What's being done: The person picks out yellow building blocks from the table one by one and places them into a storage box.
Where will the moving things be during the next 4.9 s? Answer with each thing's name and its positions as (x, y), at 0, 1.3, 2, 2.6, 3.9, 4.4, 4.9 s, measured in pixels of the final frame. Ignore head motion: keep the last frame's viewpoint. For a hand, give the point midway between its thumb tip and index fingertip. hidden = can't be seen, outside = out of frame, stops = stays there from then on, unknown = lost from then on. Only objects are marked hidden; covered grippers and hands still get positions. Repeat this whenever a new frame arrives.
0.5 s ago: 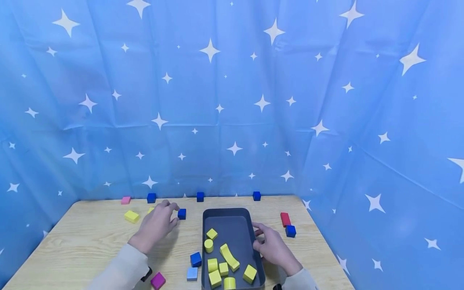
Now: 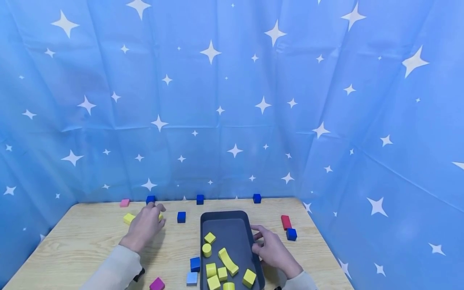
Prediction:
yellow cylinder block: (160, 217) (161, 218) (165, 217) (176, 217) (218, 231) (220, 237) (220, 238)
left hand: (170, 216) (168, 221) (173, 219) (186, 220) (228, 234) (230, 236) (213, 227)

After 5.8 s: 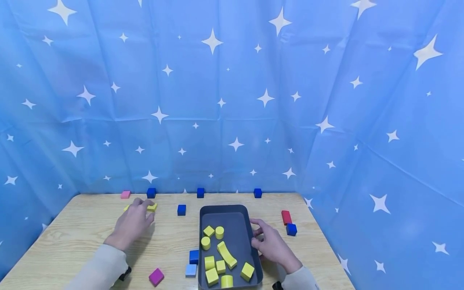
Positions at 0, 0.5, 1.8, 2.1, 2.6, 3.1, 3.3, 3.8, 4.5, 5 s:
yellow rectangular block: (128, 209) hidden (146, 218) (155, 216) (176, 212) (205, 216) (217, 220) (235, 233) (244, 236) (242, 241)
left hand: (158, 210) (145, 212) (153, 219) (162, 217) (185, 213) (214, 218) (226, 223) (244, 235) (253, 236) (246, 233)

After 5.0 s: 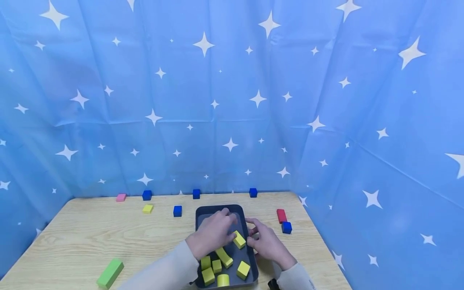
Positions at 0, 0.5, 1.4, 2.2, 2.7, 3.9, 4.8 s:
flat yellow square block: (148, 209) (148, 209) hidden hidden (156, 218) (166, 218) (181, 219)
left hand: (241, 231) (206, 224) (162, 212) (163, 216) (162, 220) (175, 220) (190, 221)

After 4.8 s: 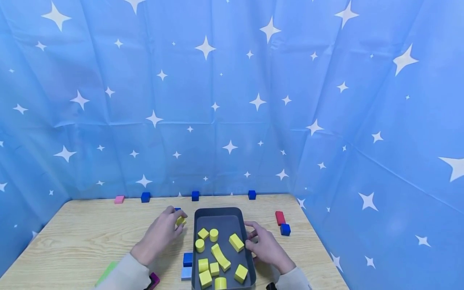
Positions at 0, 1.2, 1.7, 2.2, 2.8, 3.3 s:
flat yellow square block: (181, 221) (201, 221) stops
left hand: (190, 223) (211, 221) (210, 222) (206, 226) (194, 232) (178, 236)

